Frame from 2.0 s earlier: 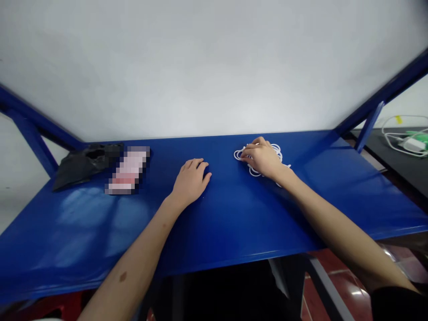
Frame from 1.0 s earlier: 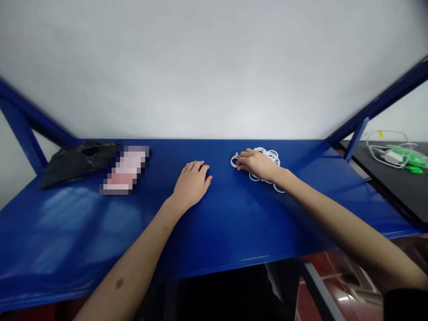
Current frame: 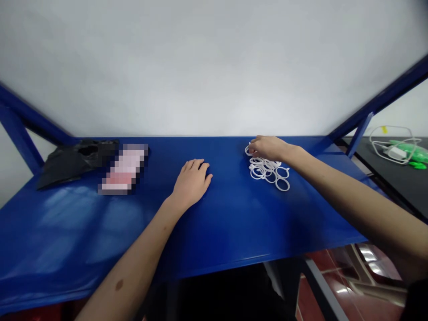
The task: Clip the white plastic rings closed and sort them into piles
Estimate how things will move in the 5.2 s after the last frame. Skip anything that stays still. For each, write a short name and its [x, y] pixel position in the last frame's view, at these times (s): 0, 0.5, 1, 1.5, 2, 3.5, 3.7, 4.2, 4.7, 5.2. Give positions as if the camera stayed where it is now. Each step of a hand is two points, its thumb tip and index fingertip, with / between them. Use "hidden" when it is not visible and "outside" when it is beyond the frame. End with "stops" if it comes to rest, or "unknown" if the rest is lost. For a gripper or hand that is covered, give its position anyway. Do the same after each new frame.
bunch of white plastic rings: [251, 150] [246, 148] [224, 167] [223, 169] [233, 179] [197, 161] stops
bunch of white plastic rings: hidden hidden hidden hidden hidden [257, 171] [256, 171] [261, 170] [255, 172] [234, 178]
left hand: [210, 174]/[208, 165] [210, 173]/[208, 165] [210, 174]/[209, 165] [213, 175]/[215, 166] [232, 187]/[225, 191] [192, 167]/[192, 167] [192, 167]/[192, 164] [210, 170]/[210, 167] [216, 177]/[216, 175] [235, 191]/[235, 188]
right hand: [254, 154]/[252, 156] [250, 153]/[251, 157] [227, 173]/[226, 175] [227, 175]/[225, 177] [236, 186]/[235, 189] [259, 173]/[258, 165] [260, 169]/[259, 169] [265, 168]/[262, 171] [258, 173]/[258, 180] [240, 184]/[240, 188]

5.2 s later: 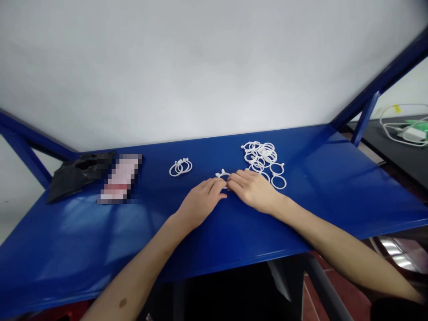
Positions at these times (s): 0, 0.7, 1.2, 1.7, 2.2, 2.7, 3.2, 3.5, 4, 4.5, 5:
bunch of white plastic rings: [223, 179] [223, 182] [223, 178] [183, 161] [175, 164] [180, 163] [180, 163] [179, 162] [181, 165] [177, 163] [166, 171]
bunch of white plastic rings: hidden hidden hidden hidden [250, 167] [243, 165] [240, 170] [242, 163] [248, 157] [243, 164] [226, 176]
left hand: [225, 193]/[225, 189] [222, 191]/[218, 197] [219, 182]/[219, 189] [188, 170]/[188, 167] [178, 170]/[173, 167] [177, 170]/[178, 166] [182, 170]/[179, 169] [180, 169]/[178, 170] [184, 171]/[181, 163] [178, 169]/[177, 164] [210, 176]/[214, 169]
right hand: [230, 185]/[231, 188] [228, 189]/[230, 192] [227, 183]/[229, 189] [257, 158]/[255, 153] [257, 172]/[256, 171] [246, 172]/[244, 171] [242, 177]/[242, 177] [246, 169]/[245, 169] [249, 164]/[250, 164] [241, 169]/[243, 169] [233, 182]/[231, 183]

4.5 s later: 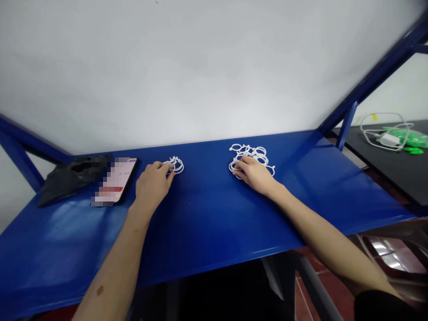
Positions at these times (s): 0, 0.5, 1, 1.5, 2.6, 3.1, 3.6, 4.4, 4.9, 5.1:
bunch of white plastic rings: [173, 166] [162, 173] [162, 173] [162, 173] [162, 173] hidden hidden hidden hidden hidden
bunch of white plastic rings: [236, 167] [219, 178] [215, 183] [217, 181] [211, 177] [171, 163] [166, 165] stops
bunch of white plastic rings: hidden hidden hidden hidden [253, 179] [253, 179] [252, 177] [238, 176] [236, 177] [228, 180]
left hand: [174, 172]/[172, 167] [205, 178]/[209, 171] [208, 178]/[212, 184] [211, 180]/[212, 181] [207, 185]/[211, 189] [176, 168]/[174, 167] [171, 167]/[169, 161] [209, 188]/[210, 184] [211, 190]/[212, 186] [214, 192]/[217, 188]
right hand: [235, 171]/[237, 171] [226, 183]/[224, 185] [222, 191]/[219, 189] [220, 190]/[218, 188] [216, 190]/[215, 186] [248, 164]/[247, 161] [250, 181]/[251, 180] [242, 181]/[240, 182] [241, 182]/[238, 185] [233, 186]/[231, 187]

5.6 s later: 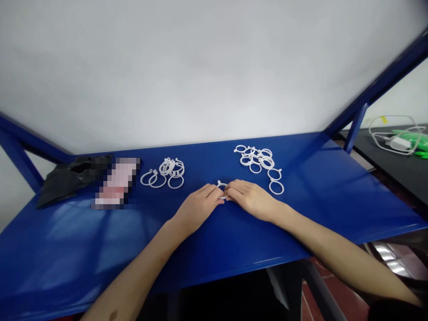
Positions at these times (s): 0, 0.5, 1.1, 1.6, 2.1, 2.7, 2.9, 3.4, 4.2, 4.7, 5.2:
bunch of white plastic rings: [223, 190] [222, 188] [222, 184] [182, 167] stops
bunch of white plastic rings: [276, 187] [276, 187] [276, 187] [276, 187] [276, 187] [279, 186] [283, 175] [277, 173] [268, 159] [267, 158] [238, 171]
left hand: [224, 200]/[222, 201] [220, 196]/[221, 200] [219, 187]/[218, 194] [190, 173]/[191, 171] [210, 185]/[213, 182] [218, 191]/[220, 188] [218, 192]/[220, 189] [218, 193]/[220, 189] [218, 194]/[220, 189] [218, 194]/[220, 189] [220, 190]/[223, 180]
right hand: [227, 198]/[227, 199] [225, 198]/[226, 198] [226, 188]/[227, 191] [261, 158]/[259, 151] [274, 171]/[277, 169] [280, 192]/[279, 193] [281, 181]/[281, 181] [274, 176]/[275, 178] [280, 162]/[273, 167] [271, 164]/[267, 168] [247, 177]/[240, 179]

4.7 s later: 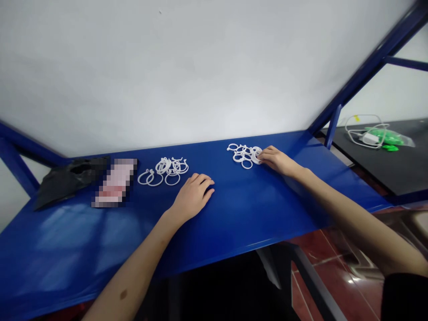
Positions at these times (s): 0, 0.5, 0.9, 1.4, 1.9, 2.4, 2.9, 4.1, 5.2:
bunch of white plastic rings: [257, 155] [231, 167] [214, 186] [211, 193] [214, 191] [215, 185] [216, 181] [183, 170] hidden
bunch of white plastic rings: hidden hidden hidden hidden hidden hidden hidden [247, 163] [223, 170]
left hand: [213, 189]/[215, 185] [215, 184]/[218, 176] [210, 180]/[213, 177] [212, 179]/[211, 183] [214, 182]/[216, 178] [210, 179]/[212, 173] [213, 185]/[214, 190] [188, 170]/[186, 169] [213, 182]/[214, 178]
right hand: [261, 160]/[257, 164] [239, 172]/[233, 174] [223, 192]/[215, 193] [219, 199]/[214, 200] [219, 196]/[218, 197] [221, 191]/[219, 191] [220, 187]/[221, 188] [251, 161]/[249, 157] [228, 174]/[225, 175]

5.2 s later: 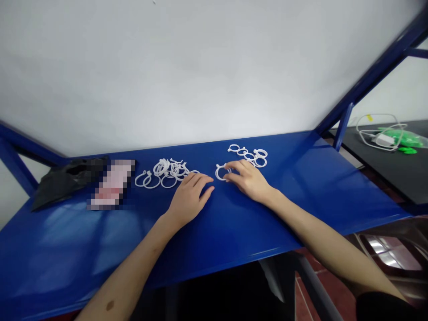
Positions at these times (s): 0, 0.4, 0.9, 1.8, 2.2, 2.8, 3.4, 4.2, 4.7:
bunch of white plastic rings: [223, 172] [215, 182] [217, 182] [220, 178] [217, 184] [208, 172] [195, 174] stops
left hand: [212, 186]/[213, 181] [210, 180]/[213, 186] [214, 186]/[214, 188] [214, 186]/[214, 177] [215, 191]/[212, 196] [207, 182]/[212, 183] [200, 179]/[199, 176] [203, 181]/[206, 179] [205, 183]/[208, 180]
right hand: [228, 177]/[225, 178] [225, 189]/[218, 189] [222, 191]/[217, 187] [222, 188]/[220, 186] [220, 191]/[222, 192] [221, 187]/[215, 178] [258, 160]/[258, 155] [263, 153]/[262, 154] [259, 159]/[259, 161]

